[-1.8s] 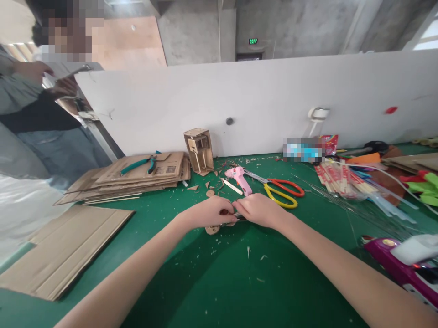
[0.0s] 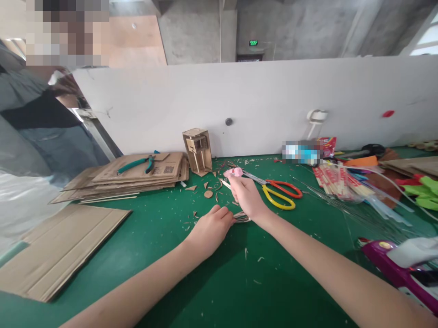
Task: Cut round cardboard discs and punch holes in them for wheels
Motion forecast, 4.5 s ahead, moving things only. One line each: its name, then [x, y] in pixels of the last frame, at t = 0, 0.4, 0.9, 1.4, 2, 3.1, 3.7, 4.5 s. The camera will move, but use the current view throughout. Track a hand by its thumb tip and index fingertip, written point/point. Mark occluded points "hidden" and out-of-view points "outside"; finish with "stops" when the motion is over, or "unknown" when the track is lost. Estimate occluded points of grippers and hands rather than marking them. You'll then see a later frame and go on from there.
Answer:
metal hole punch pliers: [240, 217] [234, 216] [232, 202] [233, 214] [242, 200] [238, 208] hidden hidden
round cardboard disc: hidden hidden [215, 201] [216, 207] [185, 184] [209, 204] [228, 205] [226, 209]
left hand: [233, 220]/[228, 224] [233, 224]/[230, 219] [213, 204]/[215, 194] [215, 212]/[221, 210] [189, 184]/[190, 186] [197, 199]/[201, 208] [221, 211]/[227, 204] [220, 211]/[226, 210]
right hand: [227, 176]/[238, 193] [236, 217]/[235, 223] [243, 206]/[235, 204] [232, 222]/[236, 220] [243, 208]/[246, 208] [240, 211]/[237, 203] [228, 212]/[226, 214] [225, 216]/[222, 217]

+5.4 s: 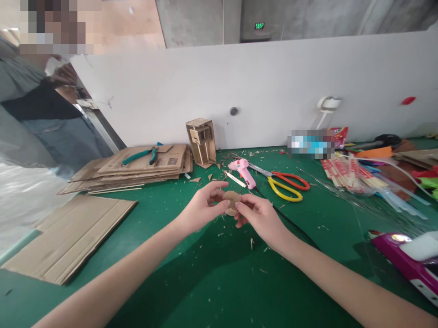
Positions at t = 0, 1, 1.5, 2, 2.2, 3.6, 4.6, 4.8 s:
round cardboard disc: [231, 200] [225, 210] [228, 212] [224, 215] stops
round cardboard disc: [231, 211] hidden hidden [234, 209] [220, 192] hidden [221, 197] [220, 197]
left hand: [229, 201]/[231, 191] [221, 214]/[226, 212] [229, 213]/[219, 221] [231, 210]/[228, 210] [220, 194]/[219, 195] unknown
right hand: [233, 204]/[231, 206] [236, 216]/[232, 219] [237, 215]/[235, 218] [260, 208]/[260, 205] [263, 200]/[256, 195] [254, 209]/[248, 206] [252, 203]/[254, 199] [254, 203]/[255, 199]

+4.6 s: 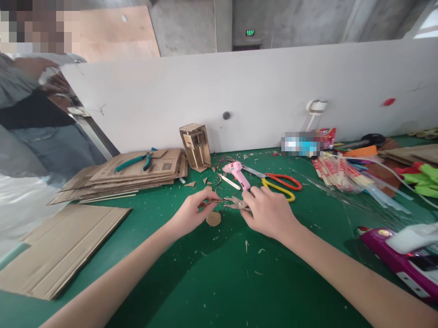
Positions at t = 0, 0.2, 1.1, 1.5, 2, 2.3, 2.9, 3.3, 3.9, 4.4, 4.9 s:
metal hole punch pliers: [237, 204] [237, 204] [235, 213] [236, 204] [238, 207] [236, 211] [237, 213] [238, 213] [242, 208] [240, 211] [238, 215]
round cardboard disc: [214, 200] [214, 201] [217, 209] [219, 200] [223, 202] [223, 207] [225, 210] [227, 209] [229, 206] [228, 208] [228, 212]
left hand: [217, 203]/[221, 201] [216, 203]/[221, 201] [217, 212]/[224, 205] [214, 203]/[218, 199] [218, 205]/[216, 211] [220, 209]/[220, 215] [222, 211]/[221, 217] [224, 210]/[222, 216] [229, 207]/[224, 212] [226, 208]/[222, 216] [226, 213]/[221, 219]
right hand: [246, 206]/[247, 202] [247, 205]/[248, 202] [244, 214]/[245, 210] [246, 201]/[247, 201] [243, 209]/[248, 208] [242, 213]/[247, 213] [243, 215]/[251, 218] [244, 214]/[250, 216] [241, 211]/[253, 216] [243, 213]/[249, 215] [243, 217]/[248, 217]

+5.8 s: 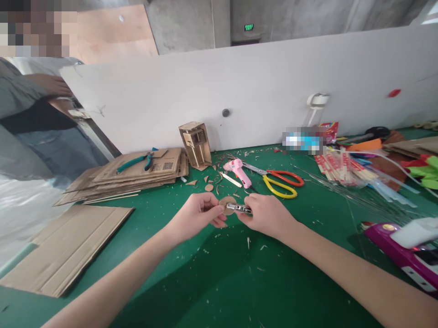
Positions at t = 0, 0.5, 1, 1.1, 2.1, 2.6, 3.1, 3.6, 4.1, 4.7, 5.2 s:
metal hole punch pliers: [240, 209] [240, 210] [233, 218] [233, 221] [226, 179] [232, 178] [217, 198] [217, 199] [219, 197] [252, 164] [279, 144]
round cardboard disc: [227, 206] [228, 206] [223, 220] [223, 222] [214, 197] [211, 205] [207, 215] [208, 212] [211, 210] [228, 177] [220, 178]
left hand: [227, 206]/[220, 213] [228, 206]/[220, 213] [237, 226]/[230, 223] [239, 230]/[226, 234] [225, 194]/[222, 193] [227, 178]/[221, 177] [224, 147]/[218, 179] [229, 149]/[228, 176] [219, 143]/[235, 167] [230, 185]/[232, 191] [223, 182]/[221, 193]
right hand: [242, 210]/[250, 213] [239, 212]/[250, 216] [240, 213]/[246, 215] [238, 214]/[244, 217] [242, 145]/[230, 161] [245, 142]/[237, 161] [224, 148]/[219, 174] [226, 150]/[221, 173] [221, 145]/[222, 173] [271, 127]/[268, 141] [295, 113]/[300, 129]

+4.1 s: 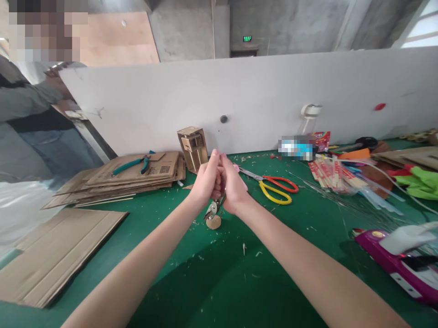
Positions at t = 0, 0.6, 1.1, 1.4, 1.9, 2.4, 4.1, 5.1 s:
metal hole punch pliers: [216, 202] [249, 170] [275, 152] [288, 139] [250, 168] [252, 163] [244, 172] [248, 172]
round cardboard disc: [214, 222] [214, 222] [214, 222] [214, 222] [218, 220] [214, 176] [225, 179] [231, 182]
round cardboard disc: [208, 215] [225, 183] [218, 183] [214, 211] [221, 209] [221, 209] [221, 209] hidden
left hand: [218, 149]/[232, 173] [227, 191]/[229, 196] [221, 187]/[218, 198] [216, 214]/[202, 219] [215, 227]/[208, 219] [222, 184]/[217, 187] [233, 188]/[227, 198] [237, 192]/[232, 199]
right hand: [219, 151]/[220, 178] [267, 135]/[264, 148] [290, 123]/[294, 139] [319, 94]/[314, 111] [253, 128]/[256, 137] [269, 132]/[265, 137] [260, 145]/[257, 156] [257, 149]/[257, 156]

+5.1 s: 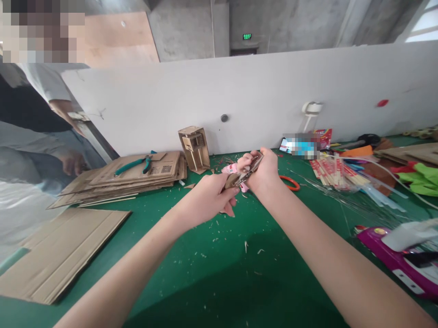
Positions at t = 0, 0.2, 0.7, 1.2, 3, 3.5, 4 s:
metal hole punch pliers: [248, 170] [247, 172] [246, 175] [248, 175] [220, 194] [224, 183] [228, 174]
round cardboard disc: [232, 180] [232, 181] [233, 182] [237, 183] [221, 216] hidden hidden
left hand: [238, 191]/[233, 198] [239, 191]/[234, 199] [239, 191]/[234, 198] [241, 191]/[236, 202] [198, 149]/[221, 153] [201, 158]/[227, 165] [225, 166]/[229, 154]
right hand: [258, 147]/[257, 155] [257, 150]/[256, 157] [257, 151]/[256, 158] [260, 151]/[250, 150] [215, 147]/[210, 180] [208, 159]/[198, 182] [240, 138]/[224, 164]

